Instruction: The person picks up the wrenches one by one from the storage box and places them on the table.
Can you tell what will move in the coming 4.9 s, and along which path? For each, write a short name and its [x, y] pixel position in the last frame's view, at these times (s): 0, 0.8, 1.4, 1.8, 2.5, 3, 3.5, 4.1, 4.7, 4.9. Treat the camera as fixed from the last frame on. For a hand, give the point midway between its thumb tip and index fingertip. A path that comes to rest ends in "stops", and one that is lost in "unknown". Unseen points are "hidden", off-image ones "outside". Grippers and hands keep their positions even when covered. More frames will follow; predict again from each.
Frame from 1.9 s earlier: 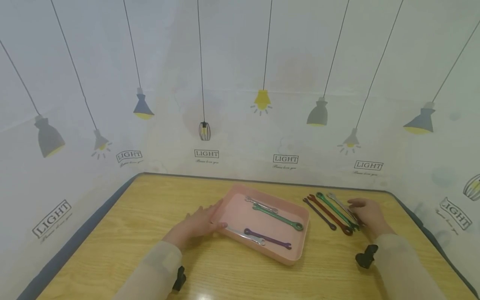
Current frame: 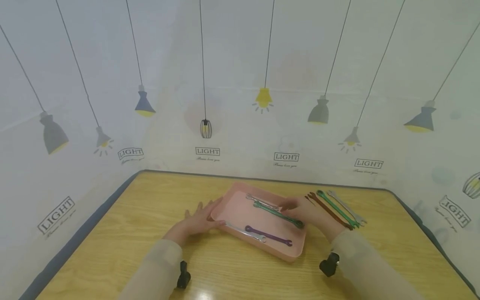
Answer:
green ratchet wrench: [278, 214] [277, 214] [278, 215] [279, 214] [288, 204] [309, 212] [329, 221] [349, 242] [359, 252] [358, 252]
right hand: [278, 206] [274, 212] [276, 212] [278, 210] [286, 202] [305, 209] [324, 219] [343, 237] [353, 246] [352, 246]

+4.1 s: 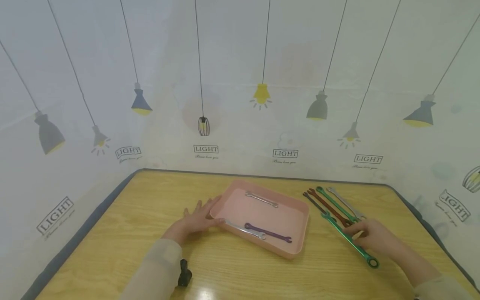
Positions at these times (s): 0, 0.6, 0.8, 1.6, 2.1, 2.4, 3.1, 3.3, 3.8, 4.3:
green ratchet wrench: [349, 238] [358, 249] stops
right hand: [343, 233] [352, 242] [352, 242] [350, 245] [343, 236] [325, 234] [290, 230] [282, 228] [265, 225] [257, 226]

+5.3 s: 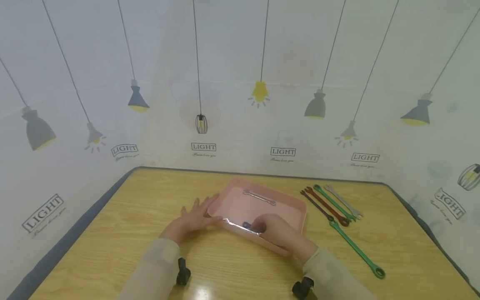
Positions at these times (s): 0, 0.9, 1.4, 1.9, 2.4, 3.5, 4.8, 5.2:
silver wrench: [243, 228] [252, 231] [258, 233] [270, 231] [289, 221] [358, 235] [370, 245] [374, 250]
right hand: [255, 230] [262, 232] [268, 233] [279, 229] [297, 222] [362, 237] [374, 253] [368, 241]

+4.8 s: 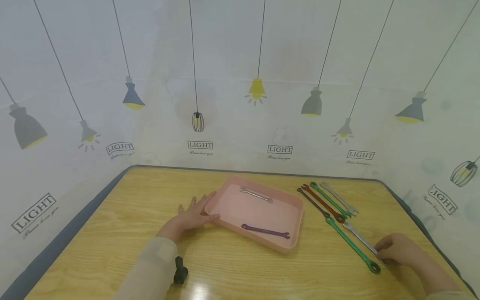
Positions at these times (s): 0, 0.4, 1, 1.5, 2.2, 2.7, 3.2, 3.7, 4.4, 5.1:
small silver wrench: [256, 194] [256, 194] [256, 194] [256, 194] [256, 194] [256, 194] [256, 194] [252, 196] [250, 203] [252, 206]
right hand: [369, 248] [363, 237] [328, 218] [298, 206] [267, 190] [256, 185] [250, 190] [251, 196] [249, 201] [252, 201]

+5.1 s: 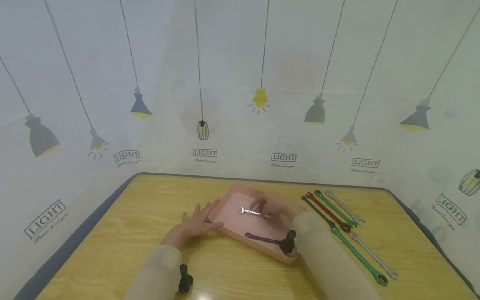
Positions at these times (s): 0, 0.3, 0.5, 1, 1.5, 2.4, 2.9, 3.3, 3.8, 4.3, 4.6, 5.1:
small silver wrench: [256, 213] [258, 211] [261, 209] [270, 207] [292, 210] [343, 224] [368, 241] [379, 247] stops
right hand: [256, 209] [257, 207] [260, 206] [269, 204] [288, 207] [335, 218] [359, 230] [372, 238] [371, 238] [370, 239] [366, 235] [344, 231]

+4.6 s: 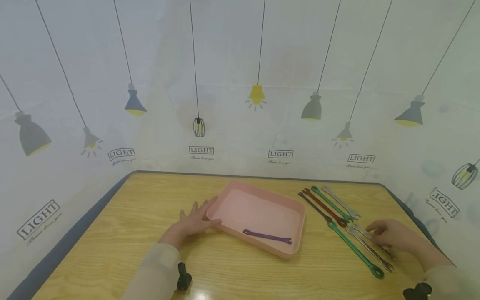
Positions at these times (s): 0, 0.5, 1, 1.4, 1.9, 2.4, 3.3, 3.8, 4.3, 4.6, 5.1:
purple wrench: [267, 236] [267, 236] [267, 236] [267, 236] [267, 236] [267, 236] [266, 237] [266, 239] [268, 232] [273, 227] [296, 228]
right hand: [362, 230] [341, 226] [317, 226] [300, 224] [276, 226] [266, 230] [262, 233] [263, 236] [264, 229] [268, 223] [288, 222]

